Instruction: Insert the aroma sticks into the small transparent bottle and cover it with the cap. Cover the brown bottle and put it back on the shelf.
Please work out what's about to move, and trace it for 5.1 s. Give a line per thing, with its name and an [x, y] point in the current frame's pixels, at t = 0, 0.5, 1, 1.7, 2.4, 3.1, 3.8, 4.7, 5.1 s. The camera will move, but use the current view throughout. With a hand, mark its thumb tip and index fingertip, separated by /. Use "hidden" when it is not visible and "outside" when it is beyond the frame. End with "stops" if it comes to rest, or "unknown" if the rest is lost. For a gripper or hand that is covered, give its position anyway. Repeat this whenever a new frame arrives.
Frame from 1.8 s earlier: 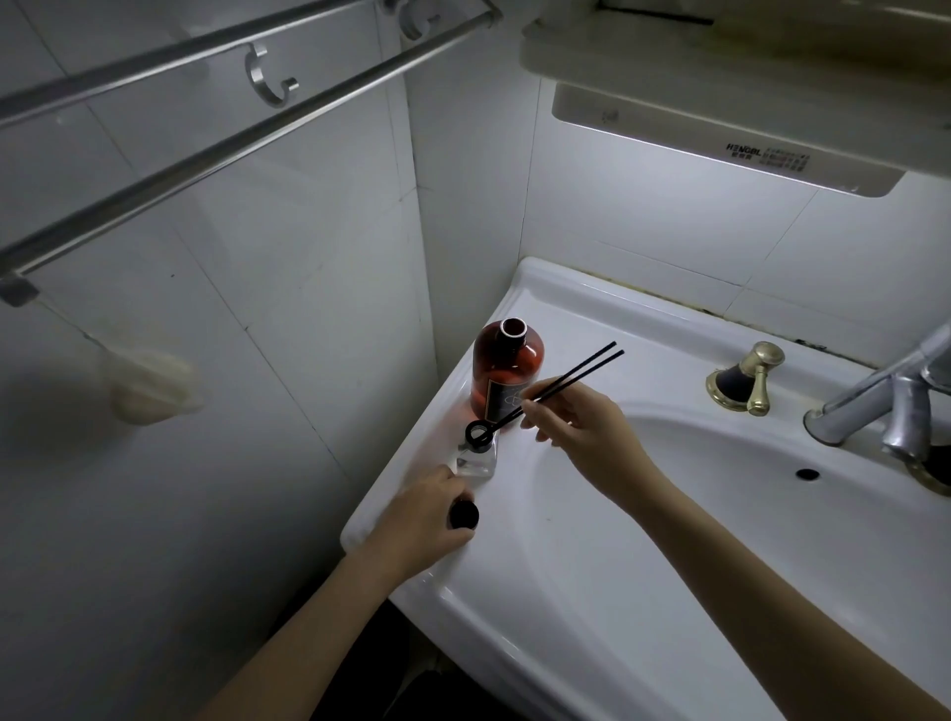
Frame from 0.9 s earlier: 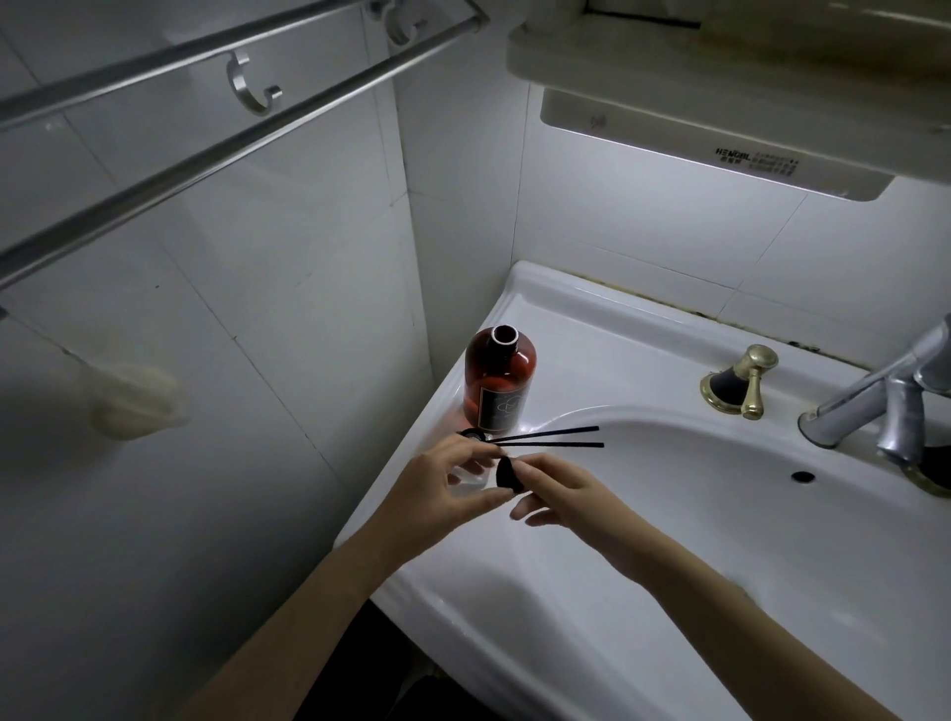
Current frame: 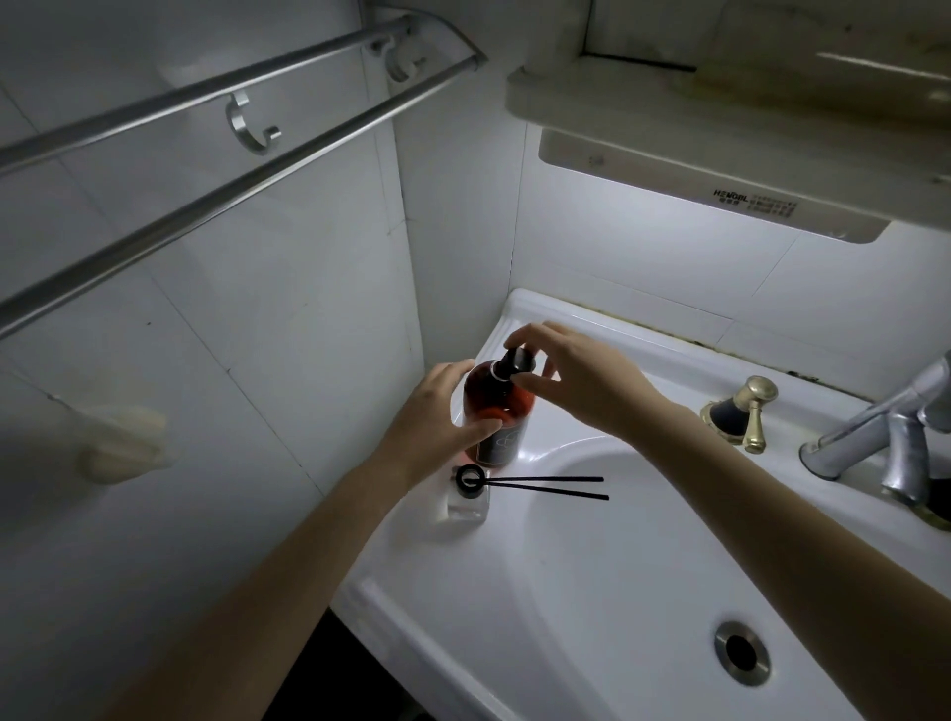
brown bottle with black label: [498, 415] [496, 414] [494, 415] [494, 414] [494, 415] [497, 411] [510, 388] outside hidden
black screw cap: [519, 360] [505, 364] [504, 368] [505, 370] [504, 371] [506, 372] [520, 333] outside hidden
left hand: [500, 417]/[479, 359] [505, 420]/[496, 364] [508, 418]/[497, 365] [509, 415]/[495, 365] [512, 414]/[495, 359] [499, 434]/[475, 369] [461, 418]/[453, 382] [245, 2]/[271, 40] unknown
right hand: [511, 372]/[506, 343] [494, 377]/[487, 355] [475, 357]/[516, 355] [501, 377]/[505, 353] [493, 379]/[501, 357] [489, 451]/[480, 386] [487, 418]/[498, 360] [368, 23]/outside unknown

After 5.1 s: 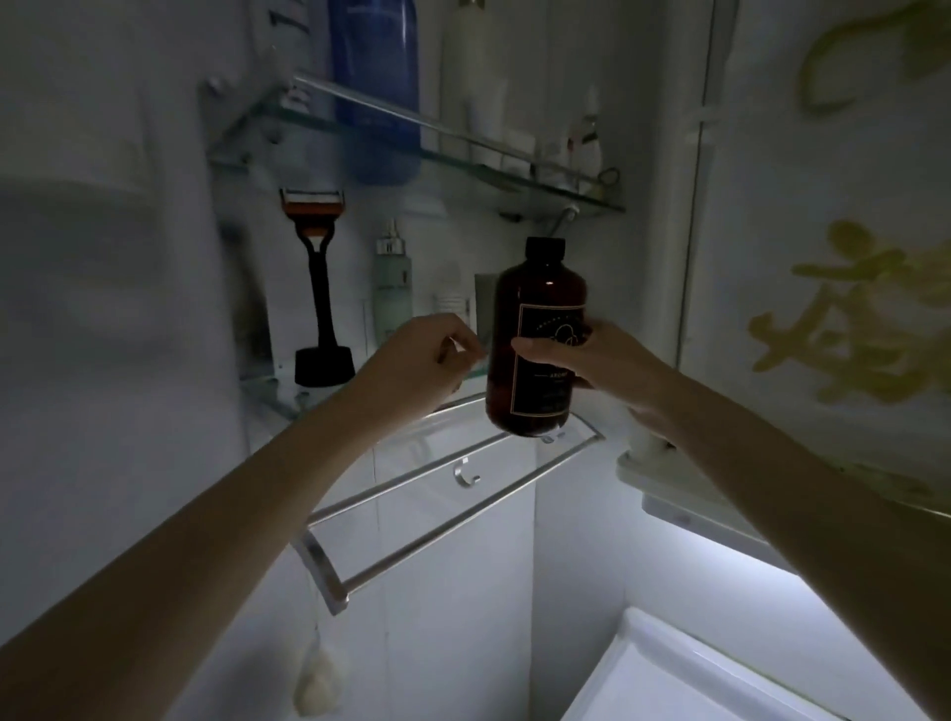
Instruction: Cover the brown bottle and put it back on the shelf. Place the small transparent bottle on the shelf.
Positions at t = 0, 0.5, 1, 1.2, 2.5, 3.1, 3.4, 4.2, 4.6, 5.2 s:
pair of black aroma sticks: outside outside outside outside outside outside outside outside [653, 680] [699, 450]
small transparent bottle with black collar: outside outside outside outside outside outside outside outside outside [576, 586]
brown bottle with black label: [535, 343] [490, 288] [457, 289] stops
black screw cap: [545, 250] [494, 204] [456, 214] [455, 215] hidden hidden hidden hidden hidden [457, 213]
left hand: [472, 352]/[484, 360] [455, 338]/[466, 335] [446, 343]/[460, 343] [449, 344]/[463, 343] [560, 590]/[563, 591] outside outside outside [503, 704]/[510, 708] [499, 559]/[509, 565]
right hand: [510, 354]/[521, 337] [465, 285]/[479, 290] [431, 287]/[449, 295] [435, 298]/[447, 292] [590, 604]/[584, 598] outside outside outside outside [562, 590]/[560, 561]

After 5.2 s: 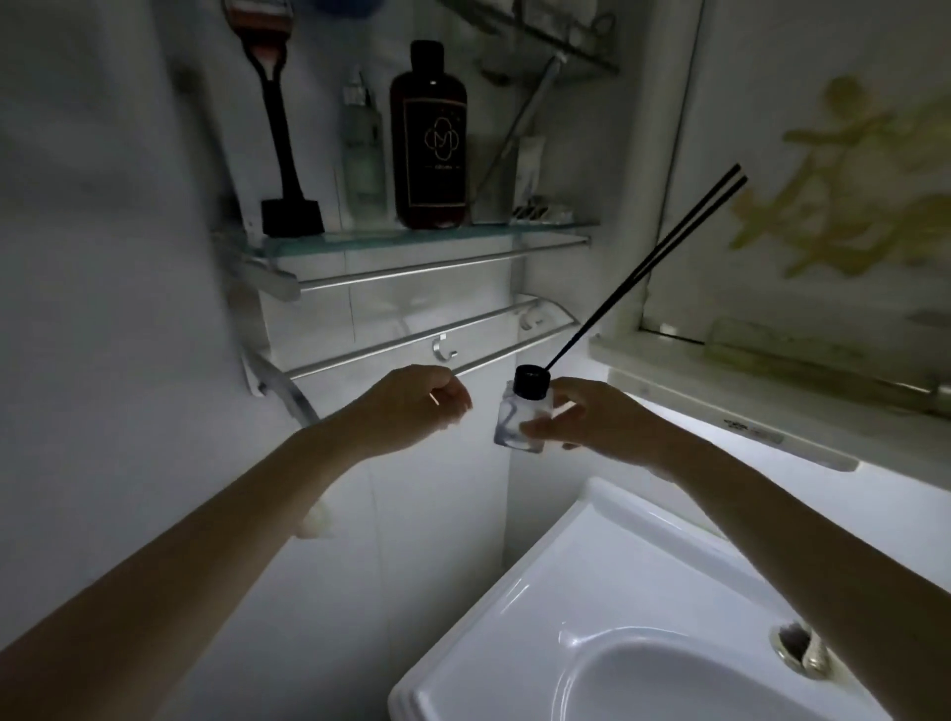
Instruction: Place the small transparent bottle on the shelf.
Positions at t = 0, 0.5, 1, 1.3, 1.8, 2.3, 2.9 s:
pair of black aroma sticks: [636, 278] outside outside outside outside outside outside
small transparent bottle with black collar: [523, 412] [514, 246] [480, 69] outside outside outside outside
left hand: [463, 403]/[472, 409] [453, 225]/[453, 236] [414, 4]/[422, 19] outside outside outside outside
right hand: [516, 426]/[517, 405] [525, 252]/[512, 263] [480, 53]/[480, 93] outside outside outside outside

